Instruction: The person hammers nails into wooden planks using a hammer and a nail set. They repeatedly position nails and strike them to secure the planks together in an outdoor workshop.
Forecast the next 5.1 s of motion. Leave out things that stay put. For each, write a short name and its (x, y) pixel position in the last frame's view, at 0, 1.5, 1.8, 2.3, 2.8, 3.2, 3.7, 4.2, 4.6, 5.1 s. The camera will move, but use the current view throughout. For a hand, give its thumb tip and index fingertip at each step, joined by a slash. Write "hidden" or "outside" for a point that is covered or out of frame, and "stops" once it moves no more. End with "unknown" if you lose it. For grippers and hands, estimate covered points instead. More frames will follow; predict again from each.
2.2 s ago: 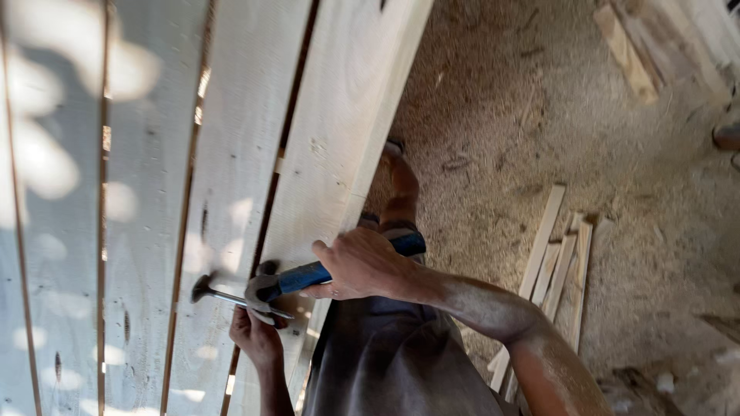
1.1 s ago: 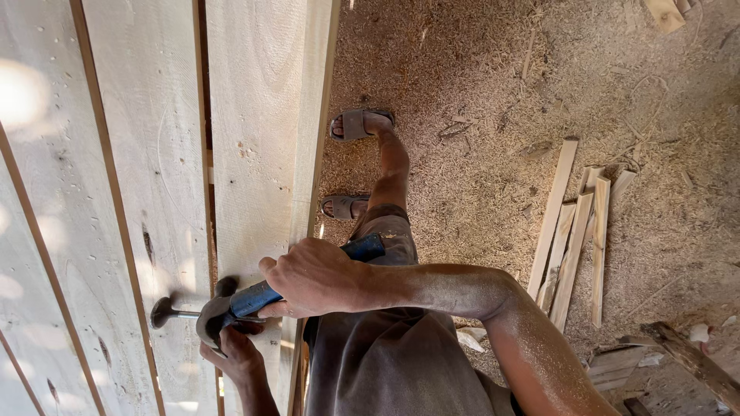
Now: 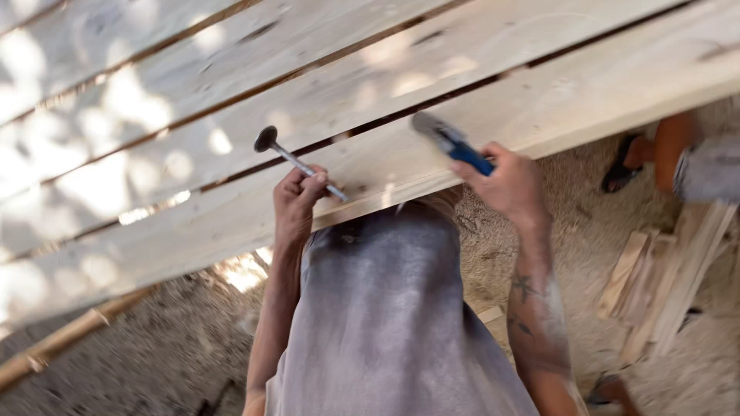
blue-handled claw hammer: (462, 153) hidden (481, 157) (474, 144) (493, 254) (427, 132) (446, 171) (448, 161) (586, 79) (424, 82)
metal nail set with a wide disc head: (298, 164) (304, 140) (297, 137) (310, 144) (350, 136) (317, 139) (299, 137) (311, 115) (349, 103) (279, 98)
left hand: (323, 172)/(326, 169) (337, 145)/(332, 144) (328, 143)/(327, 142) (336, 149)/(335, 146) (348, 156)/(350, 154) (340, 155)/(342, 151) (323, 127)/(321, 128) (332, 119)/(329, 114) (341, 121)/(333, 107) (311, 104)/(315, 111)

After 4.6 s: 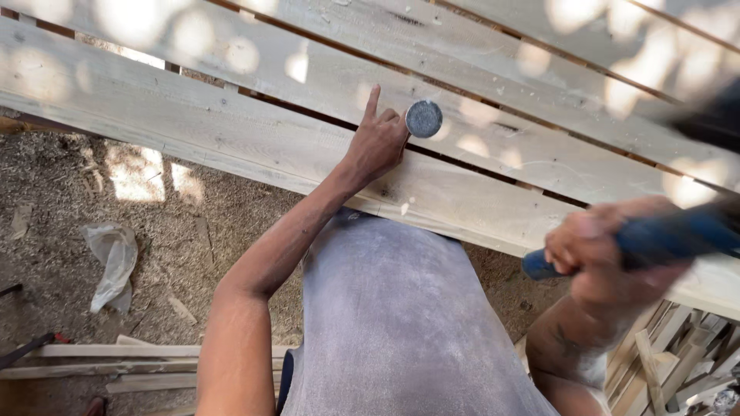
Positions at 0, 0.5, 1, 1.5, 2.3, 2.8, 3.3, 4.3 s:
blue-handled claw hammer: (682, 236) (506, 154) (478, 175) (385, 163) (313, 163) (253, 118) (318, 113) (332, 154)
metal nail set with a wide disc head: (420, 121) (382, 77) (377, 68) (151, 158) (193, 129) (223, 126) (183, 104) (196, 73)
left hand: (404, 129)/(405, 114) (403, 101)/(399, 108) (396, 84)/(392, 88) (190, 146)/(198, 141) (214, 132)/(212, 136) (218, 142)/(220, 148) (213, 125)/(218, 127) (221, 90)/(199, 70)
right hand: (568, 212)/(583, 217) (478, 176)/(492, 186) (456, 184)/(471, 199) (378, 189)/(401, 185) (298, 184)/(322, 187) (191, 163)/(241, 157) (314, 148)/(340, 151) (324, 179)/(352, 184)

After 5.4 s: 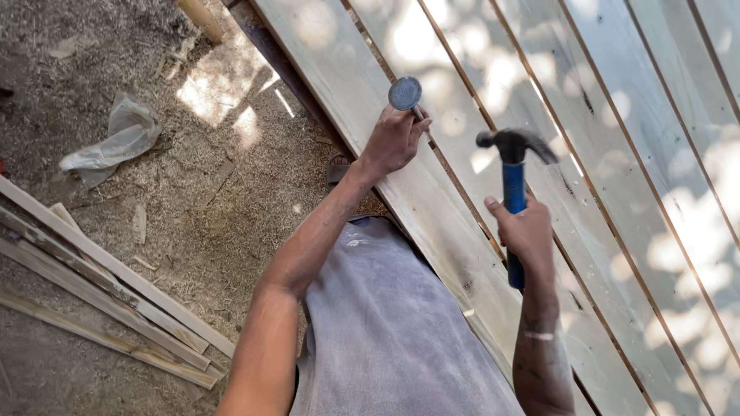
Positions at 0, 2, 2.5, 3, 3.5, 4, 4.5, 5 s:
blue-handled claw hammer: (513, 191) (390, 96) (373, 96) (377, 96) outside (395, 52) (404, 96) outside
metal nail set with a wide disc head: (410, 102) (291, 10) outside outside outside outside outside outside
left hand: (430, 118)/(425, 121) (296, 17)/(301, 8) outside outside outside outside outside outside
right hand: (488, 200)/(501, 215) (362, 109)/(381, 117) (356, 104)/(377, 116) (356, 100)/(372, 113) outside (376, 65)/(387, 80) (389, 109)/(394, 119) outside

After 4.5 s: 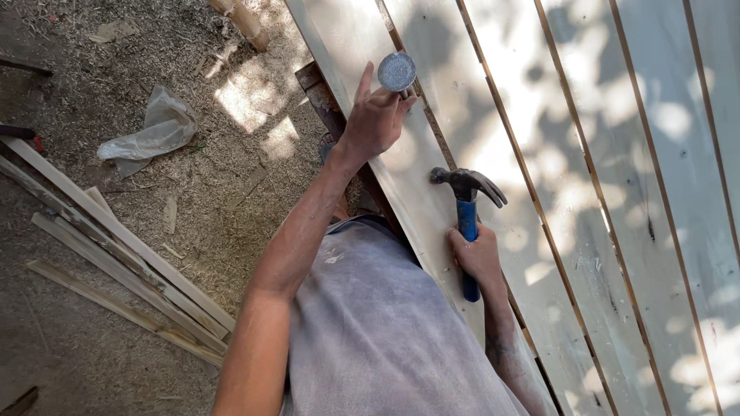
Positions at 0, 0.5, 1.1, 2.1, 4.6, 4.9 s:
blue-handled claw hammer: (467, 222) (691, 215) (509, 196) (600, 179) (353, 196) (338, 232)
metal nail set with a wide disc head: (400, 81) (422, 99) (412, 65) (469, 67) hidden (256, 91)
left hand: (411, 103)/(413, 80) (405, 114)/(410, 109) (437, 82)/(436, 83) (465, 75)/(466, 75) outside (224, 110)/(226, 123)
right hand: (451, 233)/(454, 241) (578, 200)/(595, 206) (486, 203)/(490, 211) (559, 196)/(566, 206) (339, 178)/(337, 200) (321, 213)/(321, 221)

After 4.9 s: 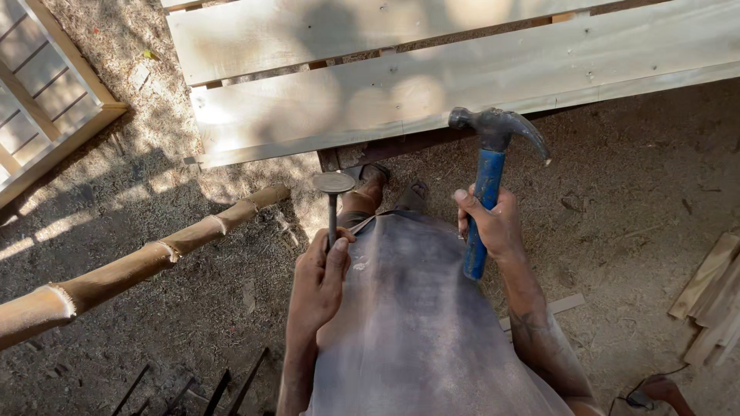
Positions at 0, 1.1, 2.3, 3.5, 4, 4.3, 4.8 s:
blue-handled claw hammer: (487, 185) (432, 294) (275, 301) (257, 275) (247, 267) (256, 292) (268, 291)
metal nail set with a wide disc head: (333, 210) (368, 269) (251, 201) (251, 198) (247, 193) (250, 190) (262, 206)
left hand: (342, 242)/(351, 245) (352, 261)/(369, 261) (241, 184)/(252, 172) (245, 182)/(250, 175) (245, 174)/(248, 166) (245, 172)/(250, 165) (261, 187)/(262, 185)
right hand: (460, 195)/(467, 197) (408, 286)/(413, 289) (258, 295)/(260, 299) (237, 269)/(233, 277) (229, 257)/(221, 270) (240, 279)/(243, 282) (253, 281)/(250, 290)

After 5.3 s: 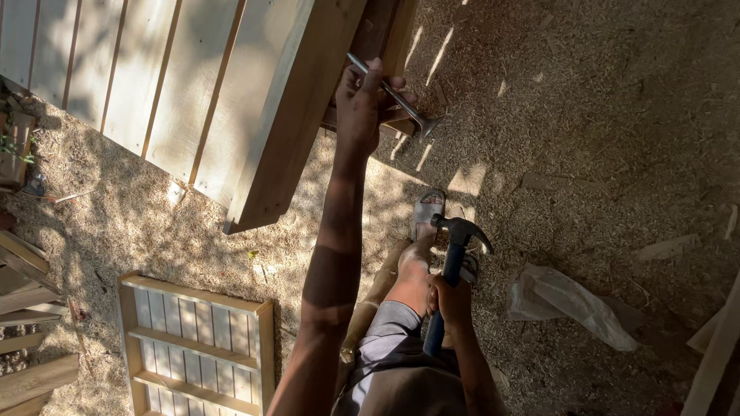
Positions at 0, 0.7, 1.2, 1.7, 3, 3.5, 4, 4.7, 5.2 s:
blue-handled claw hammer: (451, 273) (440, 229) (552, 188) (491, 205) (468, 191) (477, 163) (544, 144) (477, 204) (460, 209)
metal nail set with a wide disc head: (391, 92) (385, 41) (388, 39) (384, 40) (381, 34) (385, 32) (384, 28) (391, 46) (385, 49)
left hand: (373, 65)/(380, 70) (367, 7)/(369, 15) (367, 2)/(372, 13) (366, 5)/(370, 16) outside/(373, 17) outside/(373, 10) outside/(375, 8) (371, 12)/(381, 28) (364, 12)/(374, 23)
right hand: (428, 277)/(435, 290) (419, 234)/(427, 241) (503, 159)/(505, 170) (464, 206)/(469, 213) (453, 189)/(451, 198) (491, 145)/(459, 165) (545, 130)/(511, 145) (455, 191)/(461, 207) (439, 197)/(445, 210)

